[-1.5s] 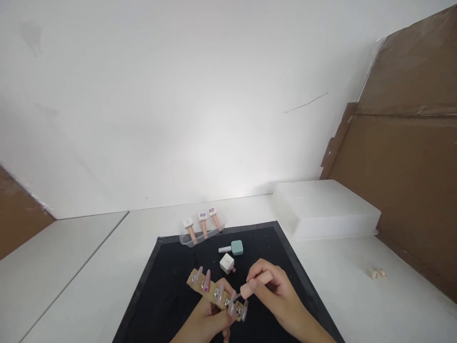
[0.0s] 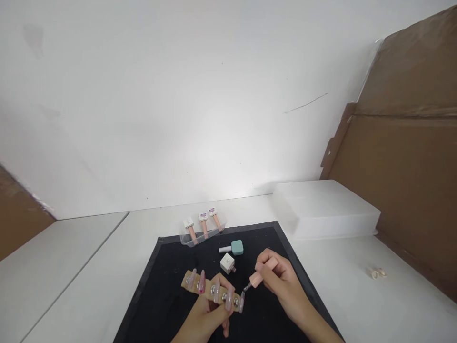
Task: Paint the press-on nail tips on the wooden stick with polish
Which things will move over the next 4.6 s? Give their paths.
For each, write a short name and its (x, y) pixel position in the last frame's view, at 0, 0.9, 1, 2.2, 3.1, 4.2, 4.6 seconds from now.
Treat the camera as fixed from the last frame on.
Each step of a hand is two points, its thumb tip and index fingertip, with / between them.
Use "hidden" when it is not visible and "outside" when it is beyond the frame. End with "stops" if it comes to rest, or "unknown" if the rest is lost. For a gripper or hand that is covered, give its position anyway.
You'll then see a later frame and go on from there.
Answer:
peach-handled nail polish brush: (261, 274) (258, 280) (259, 275) (259, 279) (259, 287) stops
right hand: (254, 260)/(260, 274) (249, 269)/(256, 288) (252, 264)/(259, 282) (251, 271)/(261, 286) (250, 277)/(261, 295) (248, 279)/(259, 296) (250, 276)/(262, 297)

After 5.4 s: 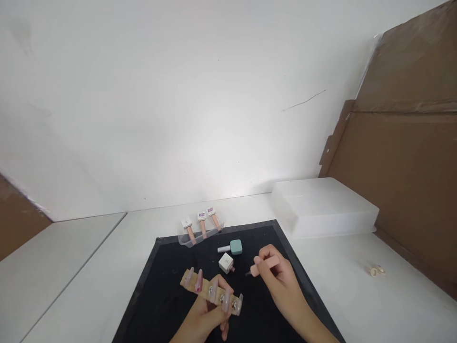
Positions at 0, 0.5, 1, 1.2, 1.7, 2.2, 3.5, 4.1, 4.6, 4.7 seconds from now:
wooden stick with press-on nail tips: (210, 292) (202, 291) (204, 289) (210, 286) (213, 285) (226, 297) (229, 306) (230, 307) (232, 310) (233, 310)
peach-handled nail polish brush: (262, 266) (252, 258) (246, 266) (252, 258) (271, 240) (254, 284) (256, 275) (257, 275) (257, 277) (257, 288)
left hand: (235, 303)/(229, 297) (228, 291)/(225, 283) (226, 294)/(228, 282) (219, 282)/(223, 276) (215, 277)/(216, 275) (231, 294)/(228, 293) (234, 305)/(232, 301) (233, 305)/(231, 301) (236, 310)/(232, 307) (238, 309)/(233, 306)
right hand: (255, 255)/(259, 274) (245, 271)/(239, 262) (240, 300)/(234, 274) (243, 288)/(241, 264) (268, 240)/(260, 238) (254, 276)/(249, 286) (256, 268)/(254, 286) (256, 265)/(255, 284) (254, 266)/(258, 286) (252, 276)/(256, 295)

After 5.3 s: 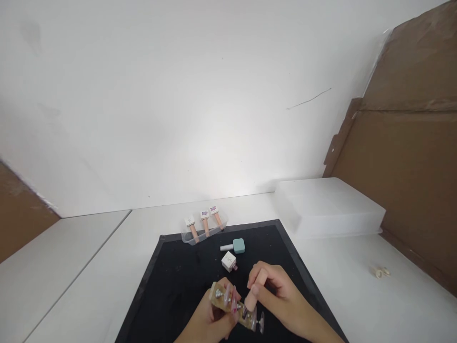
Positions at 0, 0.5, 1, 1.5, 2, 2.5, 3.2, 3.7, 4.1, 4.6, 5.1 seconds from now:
wooden stick with press-on nail tips: (236, 309) (236, 308) (230, 310) (230, 310) (230, 309) (229, 310) (230, 311) (232, 321) (233, 315) (232, 319) (239, 317)
peach-handled nail polish brush: (255, 291) (256, 288) (255, 278) (252, 278) (251, 284) (255, 276) (252, 282) (257, 271) (260, 266) (261, 266) (261, 270)
left hand: (240, 309)/(236, 304) (242, 310)/(235, 306) (233, 300)/(230, 297) (230, 304)/(231, 297) (229, 304)/(228, 298) (230, 305)/(230, 299) (230, 305)/(229, 299) (232, 303)/(234, 308) (226, 288)/(229, 292) (221, 300)/(216, 296) (220, 292)/(223, 298)
right hand: (248, 279)/(260, 302) (253, 277)/(258, 296) (256, 268)/(251, 276) (250, 270)/(248, 280) (253, 275)/(247, 281) (255, 266)/(251, 274) (251, 272)/(247, 279) (258, 258)/(254, 271) (261, 255)/(257, 263) stops

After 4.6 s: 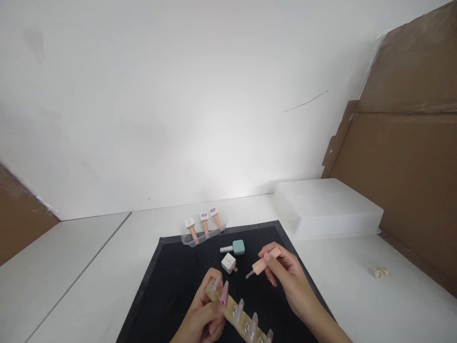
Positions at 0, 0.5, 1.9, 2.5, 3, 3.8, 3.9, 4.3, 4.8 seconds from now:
wooden stick with press-on nail tips: (236, 315) (243, 314) (252, 322) (253, 325) (251, 328) (231, 328) stops
peach-handled nail polish brush: (264, 263) (264, 267) (259, 273) (261, 270) (261, 264) (255, 282) stops
left hand: (225, 298)/(220, 294) (224, 289)/(227, 296) (239, 300)/(237, 307) (241, 304)/(239, 310) (239, 304)/(237, 310) (228, 305)/(225, 314) (229, 304)/(222, 316) (228, 303)/(225, 312) (227, 306)/(226, 314)
right hand: (265, 251)/(261, 262) (265, 255)/(259, 262) (257, 264)/(255, 275) (259, 261)/(260, 279) (261, 256)/(257, 264) (253, 284)/(251, 285) (253, 287)/(250, 289) (254, 283)/(252, 288) (253, 285)/(253, 292)

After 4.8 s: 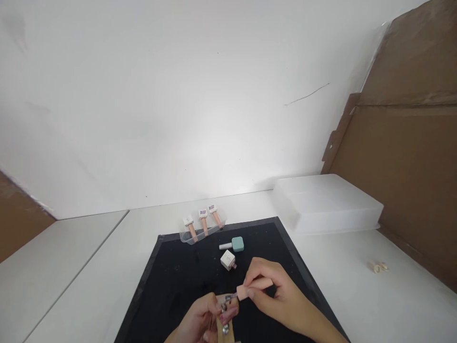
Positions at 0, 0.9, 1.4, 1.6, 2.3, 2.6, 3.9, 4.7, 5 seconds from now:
wooden stick with press-on nail tips: (226, 334) (226, 338) (237, 335) (237, 335) (238, 338) (234, 337) (238, 340) outside outside
peach-handled nail polish brush: (251, 288) (260, 276) (250, 287) (249, 288) (254, 281) (254, 287) (254, 296) (255, 288) (259, 277)
left hand: (222, 310)/(221, 318) (222, 314)/(222, 320) (232, 310)/(234, 311) (234, 308)/(233, 313) (234, 313)/(232, 316) (231, 311)/(228, 318) (237, 330)/(239, 318) (241, 338)/(241, 326) (241, 338)/(237, 327)
right hand: (250, 288)/(249, 296) (255, 273)/(262, 276) (249, 283)/(247, 284) (246, 284)/(246, 289) (250, 278)/(253, 293) (252, 284)/(250, 287) (249, 289)/(250, 291) (247, 270)/(256, 284) (253, 261)/(258, 274)

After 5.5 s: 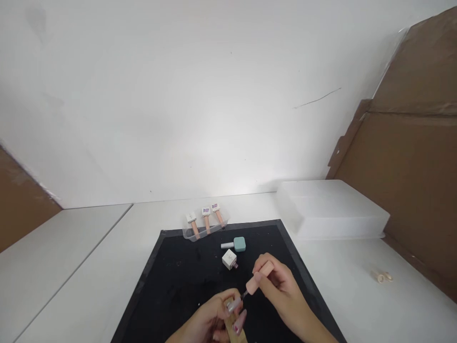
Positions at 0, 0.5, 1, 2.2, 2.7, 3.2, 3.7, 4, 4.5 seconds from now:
wooden stick with press-on nail tips: (237, 336) (234, 330) (232, 327) (239, 335) (237, 338) (230, 332) (229, 329) (227, 327) (234, 329)
peach-handled nail polish brush: (258, 279) (251, 286) (251, 289) (250, 293) (256, 284) (253, 280) (250, 287) (250, 284) (256, 279)
left hand: (233, 322)/(233, 314) (230, 309)/(231, 313) (227, 304)/(219, 316) (246, 329)/(246, 319) (237, 336)/(238, 323) (227, 314)/(224, 317) (230, 300)/(225, 313) (228, 302)/(225, 311) (230, 306)/(225, 312)
right hand: (254, 268)/(261, 289) (251, 284)/(249, 290) (252, 292)/(247, 290) (250, 284)/(248, 291) (250, 265)/(258, 283) (259, 279)/(251, 276) (253, 290)/(247, 295) (253, 282)/(248, 287) (257, 273)/(254, 277)

